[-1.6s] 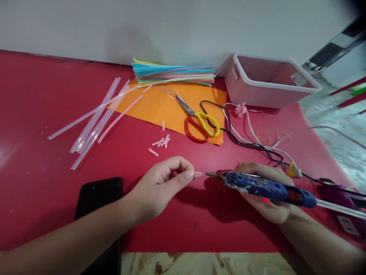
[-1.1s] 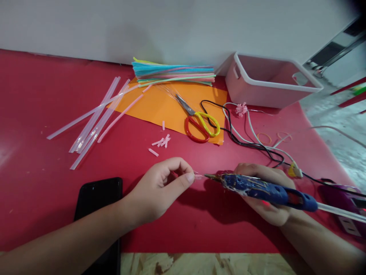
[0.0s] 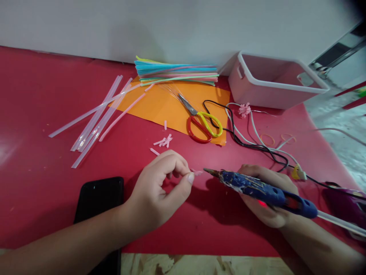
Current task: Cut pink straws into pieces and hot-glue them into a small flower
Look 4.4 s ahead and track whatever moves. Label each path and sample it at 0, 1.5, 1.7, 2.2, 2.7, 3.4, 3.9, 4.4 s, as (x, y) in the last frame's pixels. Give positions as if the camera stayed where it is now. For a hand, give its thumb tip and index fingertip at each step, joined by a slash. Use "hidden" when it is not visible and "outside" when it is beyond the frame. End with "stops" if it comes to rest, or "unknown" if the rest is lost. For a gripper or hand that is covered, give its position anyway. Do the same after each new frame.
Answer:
left hand: (188, 173)/(184, 187) (195, 169)/(186, 181) (194, 170)/(185, 181) (190, 171)/(185, 183) (191, 171)/(184, 185) stops
right hand: (239, 187)/(241, 186) (239, 194)/(239, 190) (238, 190)/(239, 187) (238, 190)/(239, 187) (238, 193)/(238, 188) (240, 192)/(239, 187) (238, 194)/(237, 189) (241, 194)/(240, 190)

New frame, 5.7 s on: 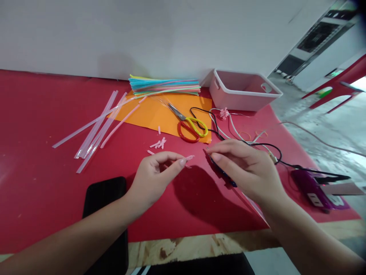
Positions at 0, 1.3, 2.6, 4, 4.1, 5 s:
small glued pink straw piece: (190, 158) (196, 171) (197, 176) stops
left hand: (186, 160)/(186, 163) (192, 172)/(193, 177) (193, 177)/(193, 183) (192, 179)/(192, 187) (191, 179)/(192, 186) (192, 179)/(186, 188)
right hand: (214, 155)/(208, 156) (201, 169)/(200, 169) (201, 174)/(199, 179) (200, 176)/(198, 178) (199, 175)/(197, 177) (200, 171)/(197, 175)

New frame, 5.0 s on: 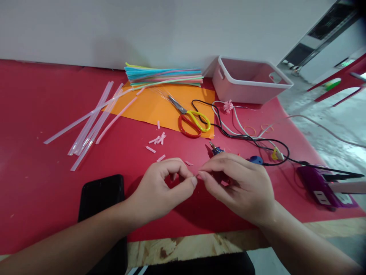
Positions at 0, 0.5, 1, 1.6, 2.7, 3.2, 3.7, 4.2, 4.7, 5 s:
left hand: (193, 178)/(187, 188) (192, 173)/(188, 179) (196, 173)/(192, 178) (193, 173)/(187, 181) (193, 168)/(197, 171) (203, 174)/(195, 180) (197, 169)/(191, 179) (203, 175)/(193, 186) (203, 174)/(194, 184) (206, 176)/(194, 185)
right hand: (202, 170)/(200, 174) (203, 167)/(203, 173) (200, 169)/(201, 176) (203, 167)/(203, 174) (206, 171)/(203, 174) (204, 173)/(208, 179) (201, 168)/(200, 176) (204, 179)/(202, 182) (206, 178)/(199, 178) (205, 179)/(197, 183)

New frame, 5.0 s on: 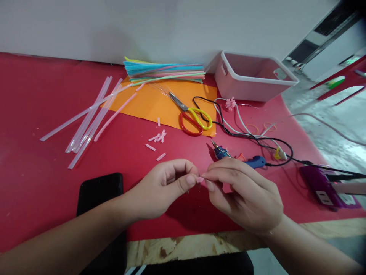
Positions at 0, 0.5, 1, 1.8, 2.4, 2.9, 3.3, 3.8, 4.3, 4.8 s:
red and yellow scissors: (189, 112) (189, 112) (189, 112) (189, 111) (225, 103) (221, 189) (217, 189) stops
small glued pink straw piece: (200, 180) (200, 187) (202, 197) (194, 166) (176, 149) (178, 151) (181, 156) (183, 158) stops
left hand: (208, 176)/(196, 185) (213, 184)/(200, 192) (211, 190)/(197, 198) (189, 161)/(187, 172) (181, 145)/(176, 156) (184, 149)/(175, 160) (189, 152)/(180, 163) (191, 154)/(183, 164) stops
right hand: (207, 178)/(199, 183) (207, 186)/(201, 189) (218, 183)/(217, 190) (195, 122)/(196, 118) (201, 109)/(214, 134) (213, 191)/(230, 234) (212, 189)/(227, 220) (212, 190)/(227, 219) (212, 191)/(230, 218) (218, 194)/(230, 221)

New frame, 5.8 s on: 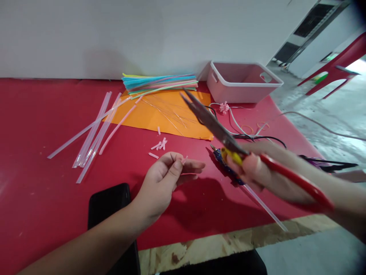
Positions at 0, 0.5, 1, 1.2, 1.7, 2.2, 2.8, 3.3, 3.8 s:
red and yellow scissors: (240, 151) (188, 116) stops
small glued pink straw piece: (184, 160) (184, 159) (183, 161) (181, 159) (188, 162) (200, 175) (204, 179) (208, 189) (204, 179)
left hand: (189, 157)/(184, 165) (191, 156)/(182, 165) (194, 158)/(184, 168) (193, 156)/(182, 167) (195, 161)/(184, 170) (207, 172)/(197, 181) (212, 175)/(197, 183) (216, 187)/(202, 192) (211, 178)/(198, 183)
right hand: (232, 157)/(239, 174) (196, 121)/(192, 114) (183, 158)/(189, 164) (184, 141)/(193, 150) (233, 91)/(232, 69) (204, 169)/(206, 176) (210, 179)/(207, 183) (210, 190)/(211, 194) (214, 170)/(207, 173)

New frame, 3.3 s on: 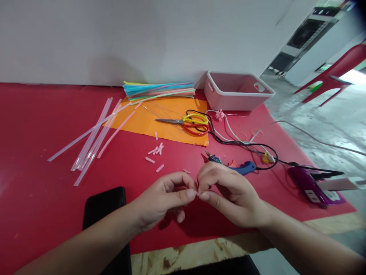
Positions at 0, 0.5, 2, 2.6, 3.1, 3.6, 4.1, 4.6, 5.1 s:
small glued pink straw piece: (198, 194) (195, 184) (197, 183) (197, 184) (202, 192) (198, 187) (197, 174) (194, 171) (193, 172)
left hand: (205, 192)/(194, 196) (200, 183)/(190, 188) (200, 180)/(191, 188) (199, 179)/(189, 184) (211, 195)/(196, 199) (208, 190)/(194, 197) (194, 174)/(188, 179) (175, 164)/(173, 163) (157, 145)/(156, 145)
right hand: (200, 195)/(201, 199) (204, 176)/(199, 178) (200, 182)/(200, 184) (202, 183)/(201, 189) (205, 185)/(204, 190) (206, 185)/(201, 183) (204, 175)/(199, 176) (198, 167)/(197, 171) (224, 158)/(228, 161)

